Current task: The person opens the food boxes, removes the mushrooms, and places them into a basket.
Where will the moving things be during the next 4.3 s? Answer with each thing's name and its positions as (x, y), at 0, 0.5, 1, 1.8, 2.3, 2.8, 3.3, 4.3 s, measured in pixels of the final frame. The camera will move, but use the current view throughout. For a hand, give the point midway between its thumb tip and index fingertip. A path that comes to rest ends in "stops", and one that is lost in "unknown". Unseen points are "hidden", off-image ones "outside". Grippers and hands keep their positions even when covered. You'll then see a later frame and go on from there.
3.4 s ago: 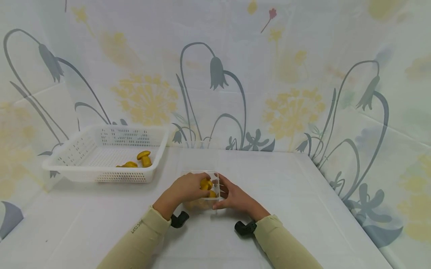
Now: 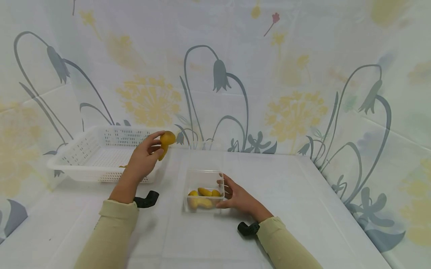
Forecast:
yellow mushroom: (166, 141) (155, 141) (152, 144) (150, 150) (149, 155) (147, 155) stops
left hand: (166, 140) (155, 139) (151, 142) (151, 149) (153, 153) (155, 153) (163, 154) (187, 162)

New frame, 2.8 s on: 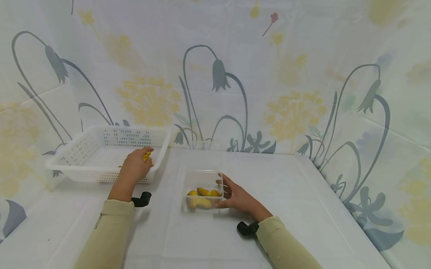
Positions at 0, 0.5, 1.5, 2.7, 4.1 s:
left hand: (154, 153) (162, 154) (186, 162) (210, 182) (217, 194)

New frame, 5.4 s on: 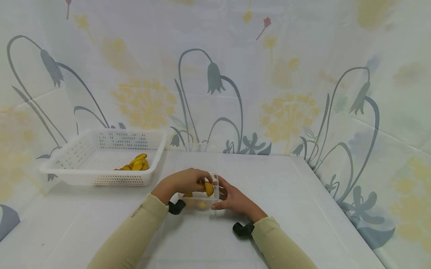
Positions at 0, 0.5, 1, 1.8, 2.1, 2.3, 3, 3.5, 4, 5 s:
yellow mushroom: (207, 187) (206, 180) (202, 172) (179, 153) (165, 146) (158, 145) (146, 148) (145, 152) (146, 160) hidden
left hand: (212, 187) (211, 180) (206, 171) (183, 153) (170, 146) (163, 144) (149, 146) (148, 150) (146, 150) (163, 152)

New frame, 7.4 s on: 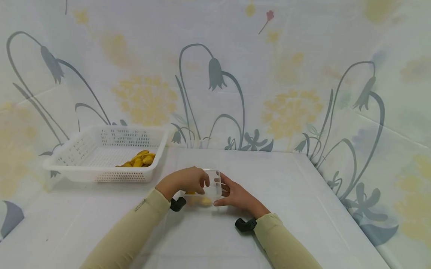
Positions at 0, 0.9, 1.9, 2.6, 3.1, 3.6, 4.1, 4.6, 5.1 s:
yellow mushroom: (199, 200) (200, 200) (205, 190) (202, 178) (197, 170) (177, 156) (159, 149) (142, 146) (135, 151)
left hand: (208, 190) (207, 194) (213, 189) (210, 174) (203, 166) (183, 151) (163, 144) (147, 141) (140, 147)

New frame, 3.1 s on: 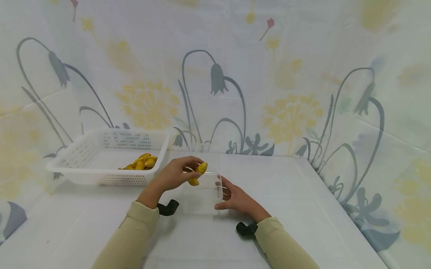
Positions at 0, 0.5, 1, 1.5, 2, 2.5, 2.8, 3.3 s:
yellow mushroom: (198, 173) (179, 159) (161, 152) (145, 148) (138, 153) (137, 159) (138, 161) (141, 162)
left hand: (204, 169) (185, 154) (165, 146) (149, 143) (143, 149) (141, 156) stops

